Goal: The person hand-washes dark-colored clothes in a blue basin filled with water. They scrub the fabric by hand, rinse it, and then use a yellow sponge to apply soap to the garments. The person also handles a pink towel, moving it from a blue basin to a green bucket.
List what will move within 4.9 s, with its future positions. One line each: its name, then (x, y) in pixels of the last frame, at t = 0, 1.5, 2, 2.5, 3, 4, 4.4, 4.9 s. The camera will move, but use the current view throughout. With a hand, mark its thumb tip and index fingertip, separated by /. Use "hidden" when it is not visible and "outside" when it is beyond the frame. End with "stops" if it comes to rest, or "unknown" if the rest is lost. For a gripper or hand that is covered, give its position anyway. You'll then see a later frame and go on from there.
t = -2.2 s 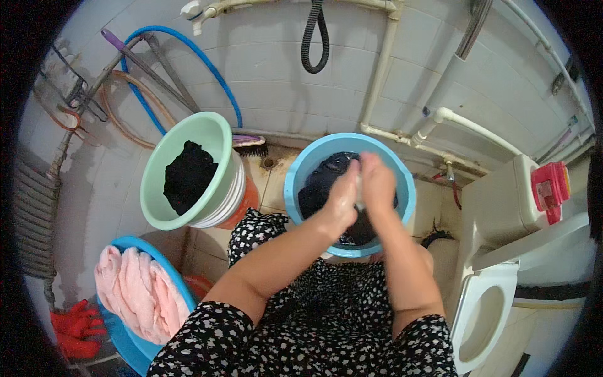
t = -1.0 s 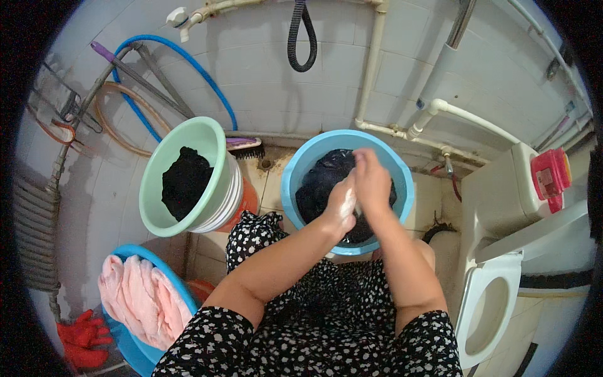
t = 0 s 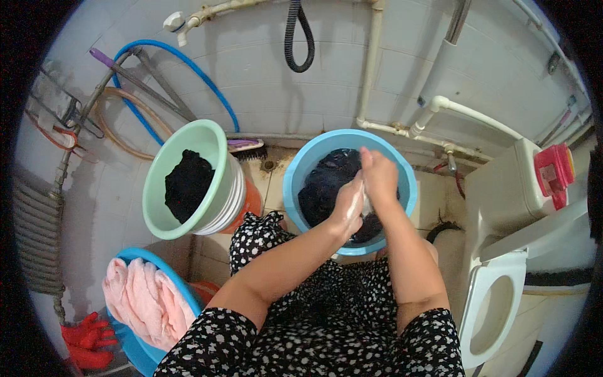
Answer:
black garment with white lining: (365, 205) (366, 206) (354, 210) (342, 183) (351, 216) (335, 181) (339, 213) (346, 213)
left hand: (358, 167)/(370, 171) (356, 173)/(371, 173) (351, 167)/(362, 176) (339, 155)/(353, 162) (355, 164)/(369, 168) (333, 158)/(348, 162) (338, 157)/(353, 157) (343, 158)/(357, 166)
right hand: (363, 149)/(365, 164) (363, 154)/(363, 172) (349, 165)/(356, 177) (335, 175)/(341, 183) (344, 165)/(353, 178) (337, 175)/(333, 170) (340, 171)/(339, 165) (347, 175)/(345, 169)

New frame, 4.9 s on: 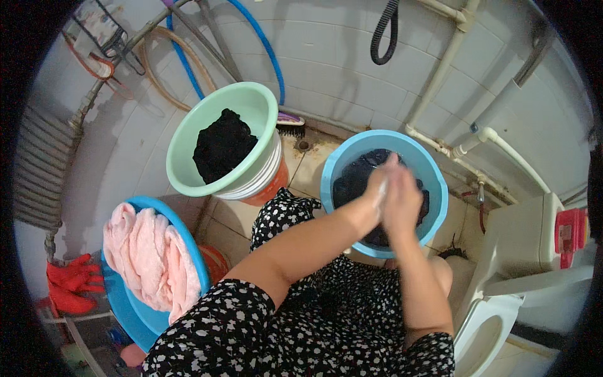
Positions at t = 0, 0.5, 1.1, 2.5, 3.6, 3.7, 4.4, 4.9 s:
black garment with white lining: (382, 212) (398, 213) (394, 208) (380, 188) (400, 193) (397, 188) (392, 183) (393, 181)
left hand: (392, 158)/(403, 169) (399, 168)/(413, 168) (394, 167)/(408, 170) (388, 157)/(402, 164) (407, 153)/(413, 160) (397, 140)/(407, 144) (391, 131)/(400, 136) (388, 133)/(391, 137)
right hand: (395, 175)/(392, 169) (412, 158)/(409, 155) (411, 159)/(409, 159) (383, 174)/(384, 168) (440, 163)/(435, 159) (431, 165)/(427, 164) (421, 166)/(414, 157) (432, 164)/(422, 158)

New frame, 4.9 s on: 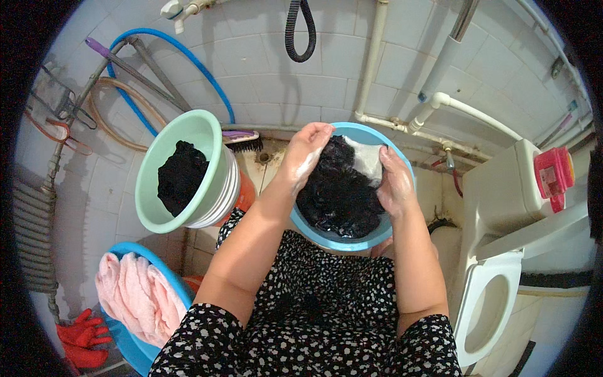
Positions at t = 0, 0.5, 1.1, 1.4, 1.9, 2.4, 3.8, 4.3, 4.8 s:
black garment with white lining: (347, 174) (361, 177) (366, 174) (367, 176) (361, 176) (345, 172) (347, 199) (362, 196) (361, 178)
left hand: (330, 128)/(335, 131) (356, 153)/(360, 156) (357, 155)/(359, 153) (360, 156)/(367, 161) (357, 154)/(358, 154) (340, 133)/(345, 136) (343, 151)/(359, 162) (358, 152)/(372, 160) (353, 141)/(367, 154)
right hand: (383, 147)/(371, 143) (388, 150)/(380, 145) (386, 158)/(383, 138) (392, 161)/(383, 137) (371, 166)/(373, 139) (356, 166)/(355, 149) (350, 156)/(352, 154) (367, 142)/(372, 143) (385, 146)/(372, 150)

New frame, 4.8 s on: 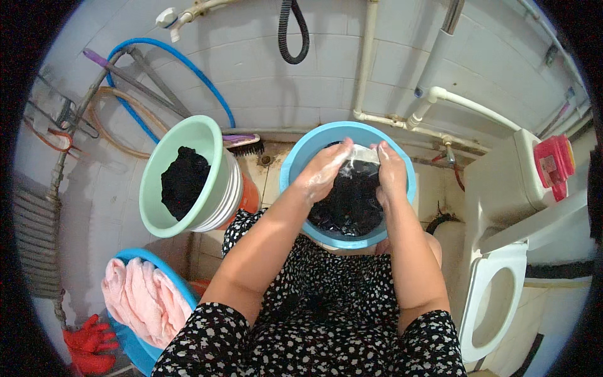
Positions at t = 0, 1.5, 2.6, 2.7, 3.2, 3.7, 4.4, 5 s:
black garment with white lining: (359, 176) (336, 194) (355, 194) (332, 175) (368, 182) (348, 200) (368, 192) (337, 173)
left hand: (348, 140)/(364, 152) (345, 140)/(352, 155) (355, 151)/(366, 160) (329, 137)/(334, 152) (366, 155)/(379, 160) (346, 154)/(358, 161) (366, 159)/(376, 164) (338, 148)/(351, 154)
right hand: (381, 143)/(369, 148) (337, 169)/(342, 180) (347, 154)/(358, 171) (335, 154)/(346, 169) (384, 135)/(378, 151) (345, 160)/(349, 156) (374, 139)/(370, 139) (341, 160)/(341, 158)

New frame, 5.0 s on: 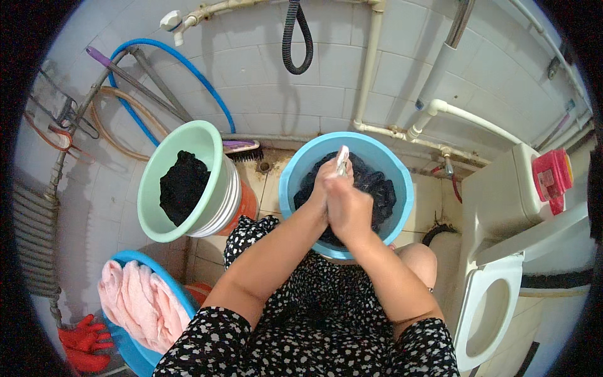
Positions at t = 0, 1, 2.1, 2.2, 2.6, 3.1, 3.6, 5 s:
black garment with white lining: (341, 184) (346, 201) (342, 176) (346, 197) (352, 192) (377, 192) (348, 185) (365, 199)
left hand: (343, 159)/(355, 166) (346, 151)/(354, 162) (319, 134)/(339, 145) (347, 151)/(355, 164) (345, 150)/(346, 142) (375, 162)/(382, 158) (343, 151)/(355, 160) (352, 156)/(367, 170)
right hand: (345, 171)/(345, 169) (353, 177)/(350, 179) (372, 164)/(373, 163) (354, 170)/(347, 164) (370, 160)/(358, 161) (403, 148)/(391, 153) (331, 184)/(343, 185) (381, 146)/(377, 161)

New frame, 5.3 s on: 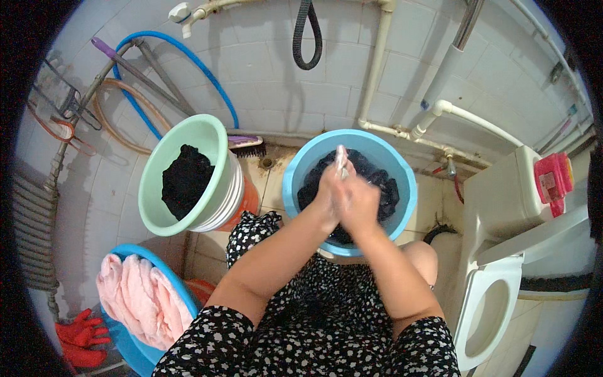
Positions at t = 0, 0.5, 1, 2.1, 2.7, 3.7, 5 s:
black garment with white lining: (342, 184) (372, 199) (362, 209) (338, 188) (370, 197) (367, 205) (346, 180)
left hand: (335, 151)/(346, 168) (359, 152)/(376, 170) (365, 169)/(377, 174) (335, 139)/(345, 143) (370, 156)/(383, 166) (359, 163)/(371, 168) (341, 148)/(347, 168)
right hand: (337, 178)/(346, 191) (391, 144)/(388, 162) (361, 156)/(371, 173) (339, 177)/(342, 176) (387, 147)/(385, 163) (368, 153)/(370, 173) (344, 178)/(347, 185)

